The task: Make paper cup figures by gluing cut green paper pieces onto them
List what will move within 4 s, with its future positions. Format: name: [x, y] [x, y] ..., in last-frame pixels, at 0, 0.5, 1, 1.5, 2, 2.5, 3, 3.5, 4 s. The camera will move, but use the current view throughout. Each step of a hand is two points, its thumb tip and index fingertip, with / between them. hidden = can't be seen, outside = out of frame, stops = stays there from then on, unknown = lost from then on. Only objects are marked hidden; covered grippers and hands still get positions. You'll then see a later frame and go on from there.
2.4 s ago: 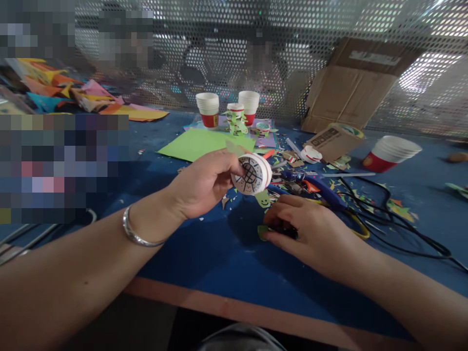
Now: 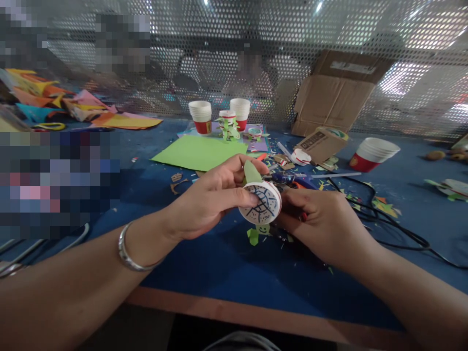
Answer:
paper cup turtle with black shell pattern: [261, 203] [254, 205] [260, 208] [249, 190] [253, 202] [254, 204] [255, 207] [234, 174] [238, 180]
small green paper leg piece: hidden hidden hidden [277, 200] [270, 217] [264, 205] [258, 193] [252, 183] [254, 192]
left hand: [264, 199]/[264, 174] [262, 201]/[263, 183] [263, 205]/[266, 185] [251, 186]/[253, 172] [258, 196]/[261, 178] [259, 201]/[258, 180] [261, 202]/[259, 182] [233, 171]/[235, 161] [237, 177]/[232, 168]
right hand: [275, 211]/[274, 220] [277, 209]/[276, 219] [283, 203]/[269, 204] [277, 205]/[277, 218] [265, 221]/[273, 236] [264, 225]/[273, 239] [263, 227]/[273, 239] [264, 228]/[260, 225] [261, 232]/[257, 239]

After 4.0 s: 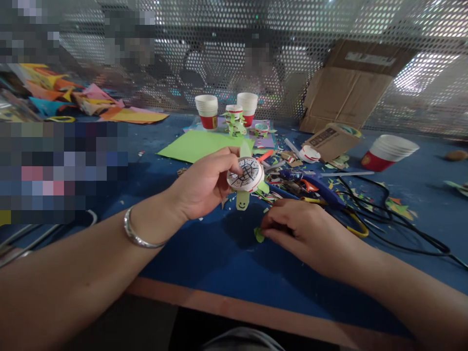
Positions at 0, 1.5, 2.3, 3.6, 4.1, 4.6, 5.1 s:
paper cup turtle with black shell pattern: [246, 175] [244, 175] [245, 177] [256, 193] [259, 200] [257, 197] [255, 198]
small green paper leg piece: [263, 187] [261, 189] [262, 191] [267, 216] [267, 225] [267, 221] [264, 223]
left hand: [244, 171]/[240, 162] [242, 170]/[243, 158] [246, 174]/[246, 160] [255, 190]/[263, 168] [262, 197]/[267, 176] [260, 193]/[262, 172] [261, 195]/[264, 173]
right hand: [267, 230]/[263, 236] [273, 229]/[264, 234] [271, 229]/[269, 235] [274, 219]/[275, 200] [277, 219]/[273, 192] [279, 220]/[274, 188] [278, 217]/[274, 186]

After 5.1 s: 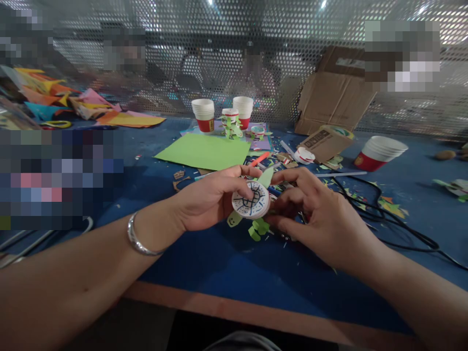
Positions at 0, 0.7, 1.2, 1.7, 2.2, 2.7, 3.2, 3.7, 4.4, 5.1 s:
paper cup turtle with black shell pattern: [251, 200] [248, 203] [251, 211] [251, 211] [252, 209] [252, 205] [252, 191] [255, 192] [251, 184] [258, 190]
small green paper leg piece: hidden [267, 211] [268, 216] [269, 211] [271, 207] [272, 202] [276, 194] [280, 193] [267, 174] hidden
left hand: [256, 196]/[259, 174] [249, 201]/[262, 177] [255, 209]/[267, 181] [256, 212]/[270, 182] [257, 208]/[268, 179] [257, 201]/[262, 178] [254, 187]/[258, 172] [256, 187]/[258, 171] [261, 183]/[255, 165] [266, 186]/[252, 177]
right hand: [273, 218]/[268, 188] [264, 223]/[273, 219] [263, 232]/[272, 226] [264, 233]/[270, 227] [264, 228]/[269, 226] [265, 220]/[269, 226] [263, 216]/[266, 216] [263, 214]/[264, 212] [269, 200]/[268, 190] [267, 206]/[271, 184]

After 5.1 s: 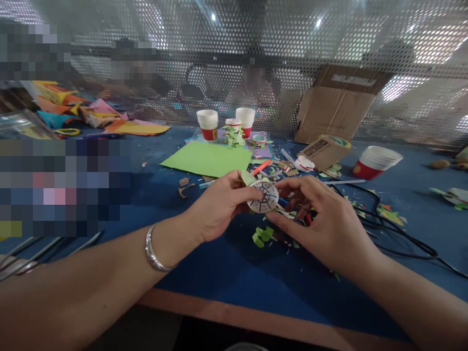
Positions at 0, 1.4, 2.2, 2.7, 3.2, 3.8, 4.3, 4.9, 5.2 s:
paper cup turtle with black shell pattern: [263, 197] [256, 140] [256, 139] [252, 137] [248, 135] [254, 140] [257, 139] [261, 138] [263, 137]
left hand: [270, 194]/[257, 184] [274, 188]/[266, 186] [277, 191]/[268, 187] [277, 194]/[270, 189] [279, 195]/[271, 189] [278, 197]/[271, 190] [279, 197]/[273, 191] [279, 198]/[274, 192] [270, 188]/[265, 193]
right hand: [271, 212]/[275, 191] [261, 138]/[264, 133] [258, 139]/[263, 135] unknown

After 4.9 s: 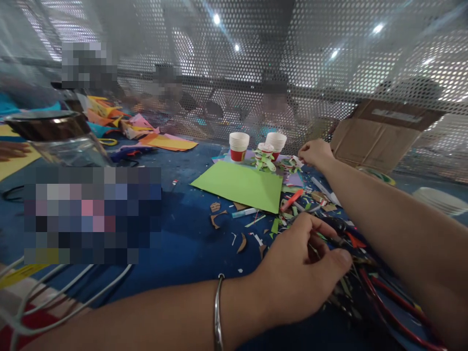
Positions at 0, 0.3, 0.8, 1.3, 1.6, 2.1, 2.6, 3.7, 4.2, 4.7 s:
left hand: [351, 254]/[334, 239] [339, 240]/[330, 243] [303, 208]/[296, 212] [290, 212]/[287, 211] [290, 211]/[287, 210] [293, 200]/[293, 201] [304, 204]/[297, 210] [315, 209]/[313, 209] [319, 217]/[314, 218] [314, 235]/[295, 241]

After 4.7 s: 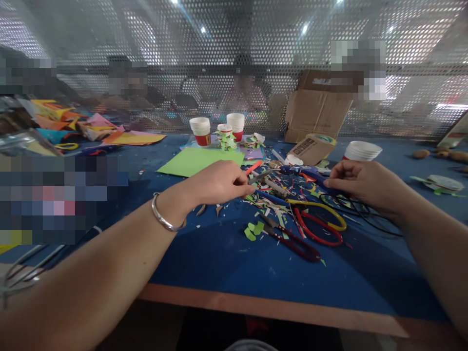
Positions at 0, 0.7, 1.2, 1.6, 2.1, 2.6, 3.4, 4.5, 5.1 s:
cut white paper cup bottom with red trim: [294, 161] [294, 161] [294, 161] [294, 161] [294, 161] [294, 161] [294, 161] [291, 155] [264, 200]
left hand: [253, 191]/[238, 199] [234, 157]/[237, 157] [262, 231]/[253, 218] [257, 233]/[252, 229] [251, 228]/[253, 231] [248, 208]/[248, 211] [265, 188]/[270, 192] [292, 247]/[290, 241] [253, 217]/[267, 189]
right hand: [313, 183]/[331, 184] [310, 192]/[322, 192] [314, 182]/[323, 184] [288, 225]/[296, 229] [295, 240]/[294, 244] [296, 229]/[298, 235] [293, 242]/[299, 247] [296, 163]/[296, 165] [277, 208]/[276, 215]

